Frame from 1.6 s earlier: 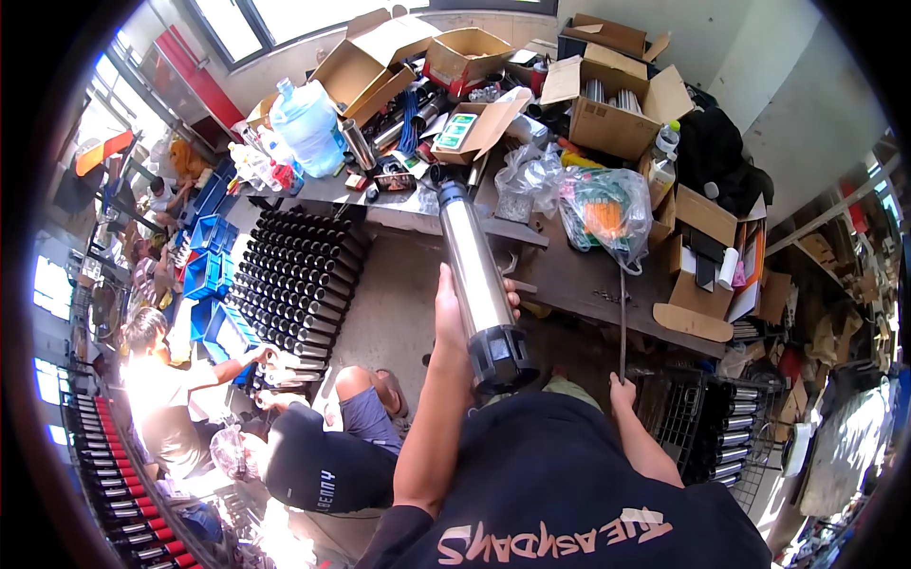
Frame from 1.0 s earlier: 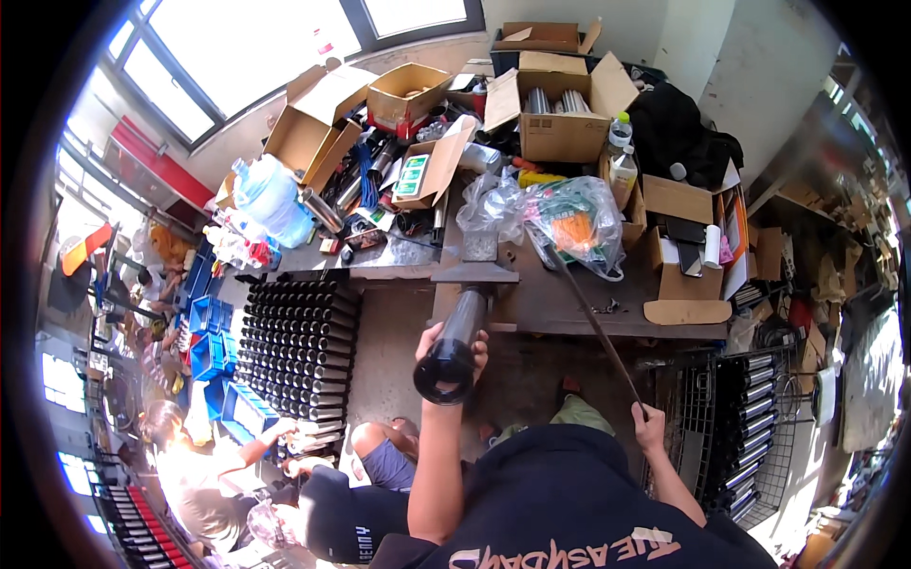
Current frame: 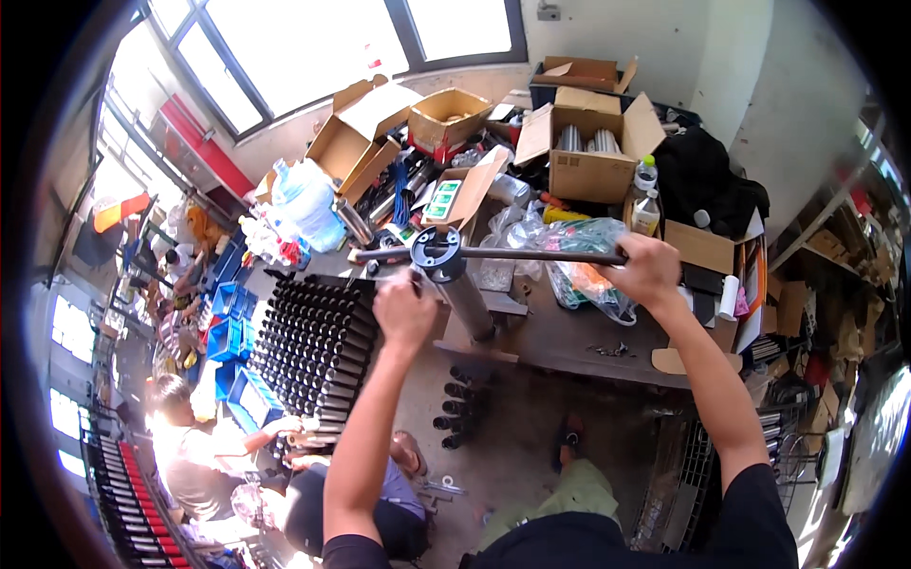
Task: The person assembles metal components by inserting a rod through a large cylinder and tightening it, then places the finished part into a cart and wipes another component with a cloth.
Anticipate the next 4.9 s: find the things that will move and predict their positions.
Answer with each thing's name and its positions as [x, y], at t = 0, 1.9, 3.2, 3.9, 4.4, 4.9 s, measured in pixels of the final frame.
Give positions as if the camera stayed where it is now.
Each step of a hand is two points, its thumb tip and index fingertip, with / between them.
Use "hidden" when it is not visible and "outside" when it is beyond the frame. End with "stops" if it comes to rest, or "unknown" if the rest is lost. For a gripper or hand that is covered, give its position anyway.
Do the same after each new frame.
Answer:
steel cylinder with black end caps: [460, 289] [450, 306] [515, 286] [499, 312] [478, 302] [470, 317]
long dark metal rod: [498, 255] [507, 289] [611, 346] [608, 359] stops
left hand: [425, 279]/[409, 272] [419, 278]/[460, 290] [492, 334]/[550, 317] [463, 304]/[523, 298] [442, 302]/[497, 282] [432, 306]/[495, 310]
right hand: [603, 262]/[629, 257] [611, 304]/[620, 305] [604, 388]/[601, 399] [617, 424]/[618, 433] [610, 433]/[616, 439] [608, 442]/[615, 446]

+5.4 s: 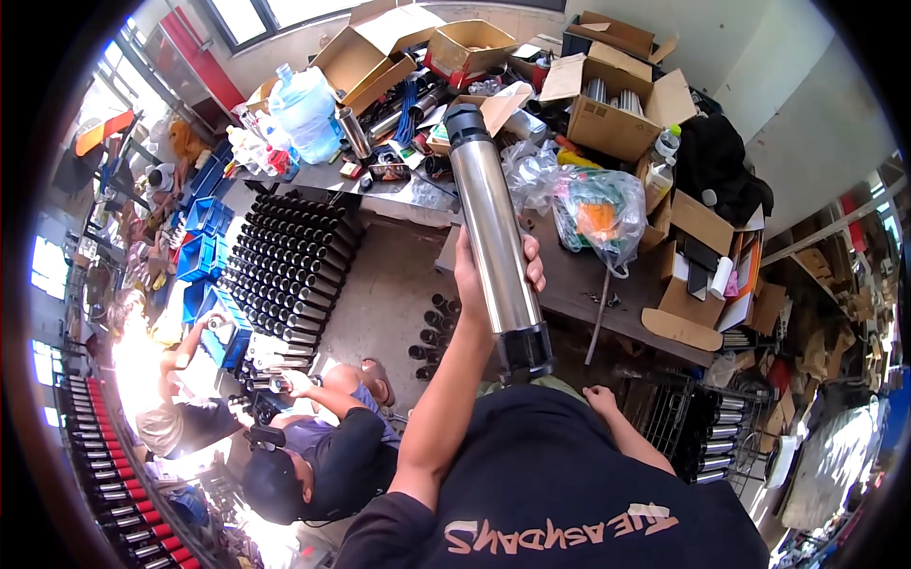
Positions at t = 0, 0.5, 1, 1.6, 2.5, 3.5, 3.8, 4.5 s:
steel cylinder with black end caps: [495, 239] [491, 240] [631, 349] [696, 523] hidden hidden hidden hidden
steel cylinder with black end caps: hidden hidden hidden hidden [428, 369] [428, 369] [428, 369] [441, 383]
left hand: [464, 226]/[521, 216] [490, 255]/[511, 250] [635, 315]/[621, 299] [571, 340]/[560, 348] [464, 406]/[458, 410] [428, 394]/[429, 400] [434, 395]/[430, 400] [444, 395]/[438, 410]
right hand: [583, 390]/[588, 396] [549, 352]/[544, 338] [586, 401]/[596, 389] [675, 522]/[668, 535] [664, 458]/[657, 421] [301, 281]/[303, 284] [445, 342]/[456, 350] [599, 336]/[598, 345]

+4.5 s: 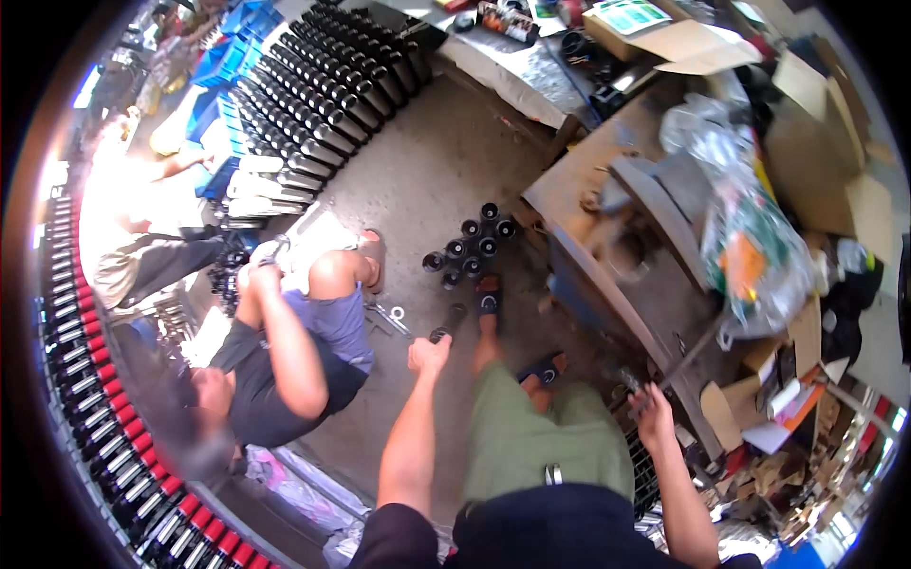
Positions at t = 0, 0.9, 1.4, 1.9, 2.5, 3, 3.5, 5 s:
steel cylinder with black end caps: [446, 326] [698, 190] [734, 205] [739, 266] [715, 226] stops
long dark metal rod: [688, 356] [685, 435] [698, 431] [755, 413] outside [825, 188] [766, 92] [801, 214]
left hand: [443, 341]/[427, 351] [786, 143]/[755, 98] [802, 199]/[758, 116] [730, 323]/[791, 278] [794, 361]/[772, 298] [793, 427]/[754, 450] [506, 147]/[497, 141] [416, 250]/[434, 272]
right hand: [654, 385]/[644, 387] [623, 476]/[609, 485] [626, 501]/[616, 511] [724, 492]/[721, 496] outside unknown

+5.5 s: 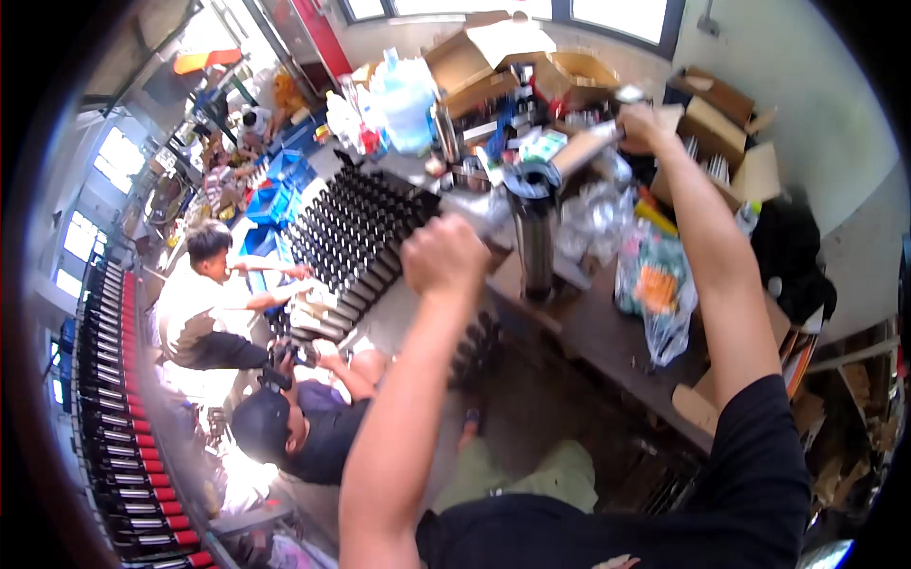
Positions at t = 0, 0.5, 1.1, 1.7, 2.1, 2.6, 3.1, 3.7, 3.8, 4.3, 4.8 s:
steel cylinder with black end caps: [535, 235] [535, 235] [535, 235] [516, 234] [522, 272] [531, 344] [531, 320] [507, 331] [513, 318] [525, 233] [526, 237]
long dark metal rod: [548, 174] [571, 191] [586, 228] [706, 373] [667, 430] [626, 388] [625, 391] [611, 392] [613, 369] [630, 259] [640, 246]
left hand: [460, 238]/[451, 243] [464, 163]/[452, 161] [509, 143]/[502, 131] [487, 255]/[514, 219] [473, 297]/[475, 251] [507, 314]/[559, 354] [505, 278]/[549, 324] [494, 306]/[532, 325] [499, 295]/[536, 311] [525, 209]/[547, 234] [524, 222]/[545, 242]
right hand: [617, 133]/[617, 127] [695, 247]/[710, 235] [642, 349]/[655, 343] [682, 378]/[683, 378] [608, 496]/[606, 508] [608, 442]/[607, 449] [596, 445]/[591, 454] [603, 476]/[602, 496] [612, 462]/[612, 482] [716, 329]/[726, 344] [751, 284]/[749, 303]

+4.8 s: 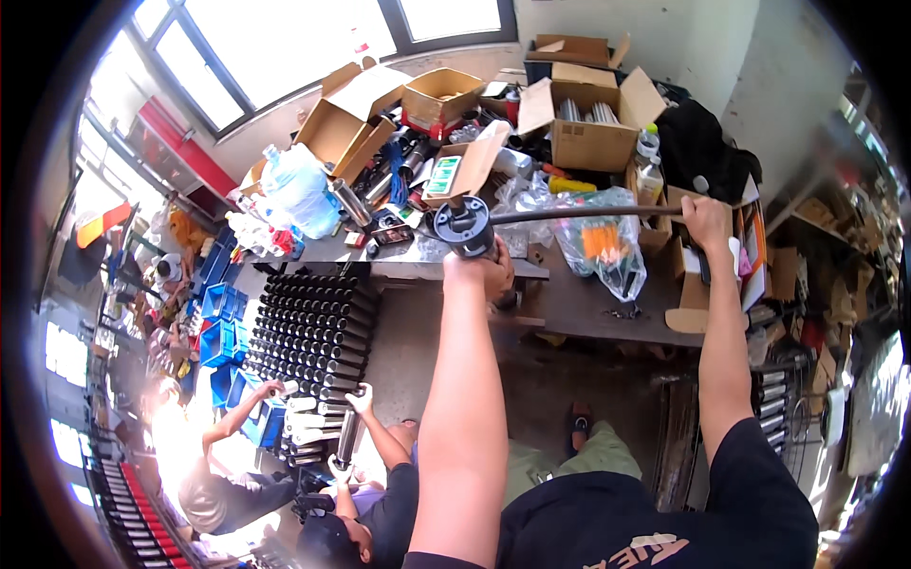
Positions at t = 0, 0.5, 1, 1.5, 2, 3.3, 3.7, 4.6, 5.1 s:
steel cylinder with black end caps: [478, 256] [488, 254] [519, 317] [517, 282] [498, 320] [657, 383] [745, 511] [769, 484] [769, 484]
long dark metal rod: [576, 213] [588, 214] [631, 310] [621, 312] [639, 363] hidden [622, 329] stops
left hand: [469, 244]/[495, 252] [476, 242]/[500, 250] [509, 319]/[542, 303] [519, 330]/[558, 291] [468, 316]/[517, 312] [627, 385]/[619, 386] unknown
right hand: [685, 195]/[691, 211] [694, 202]/[700, 218] [672, 371]/[667, 398] [641, 368]/[640, 387] [652, 425]/[653, 441] [633, 426]/[615, 418] [729, 510]/[722, 516] [722, 486]/[720, 493] [718, 460]/[718, 465]

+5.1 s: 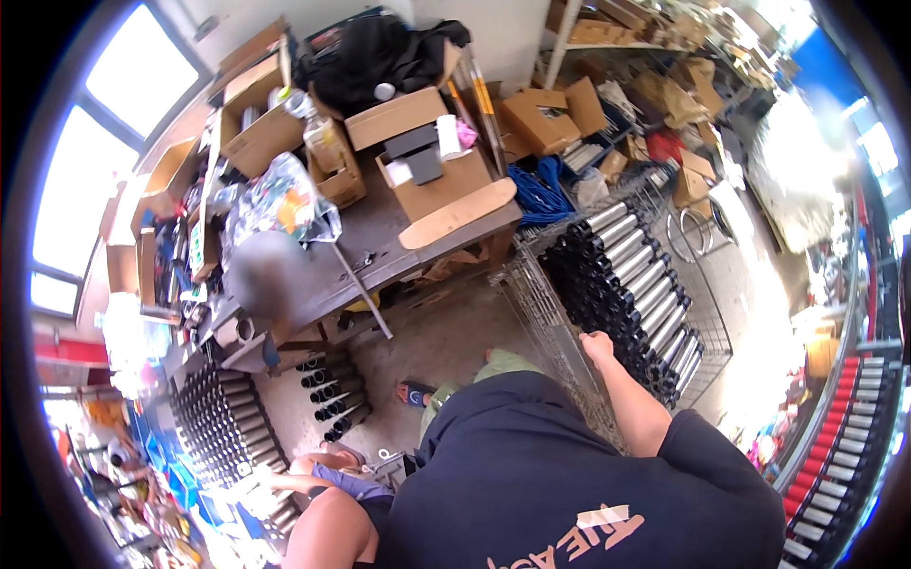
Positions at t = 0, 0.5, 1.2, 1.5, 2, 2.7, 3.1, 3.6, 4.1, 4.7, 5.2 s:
steel cylinder with black end caps: hidden [201, 436] [340, 428] [336, 473] [185, 457] [172, 325] [171, 328] [188, 336] [203, 344] [192, 341] [167, 366]
long dark metal rod: [360, 289] [360, 289] [360, 289] [360, 289] [365, 259] [319, 301] [250, 310] [253, 346] [228, 281] [217, 238] [198, 363]
left hand: outside outside [353, 435]/[353, 437] [353, 500]/[364, 495] [215, 434]/[177, 435] [171, 308]/[163, 288] [188, 323]/[172, 292] [185, 297]/[169, 302] [185, 293]/[174, 298] [198, 302]/[181, 319] [235, 495]/[228, 495]
right hand: [581, 335]/[588, 338] [446, 333]/[454, 327] [406, 285]/[411, 290] [426, 289]/[433, 296] [424, 282]/[444, 287] [429, 338]/[449, 345] [383, 328]/[403, 332] [339, 301]/[347, 290] [167, 443]/[166, 452] [285, 203]/[288, 191] [243, 443]/[249, 446]

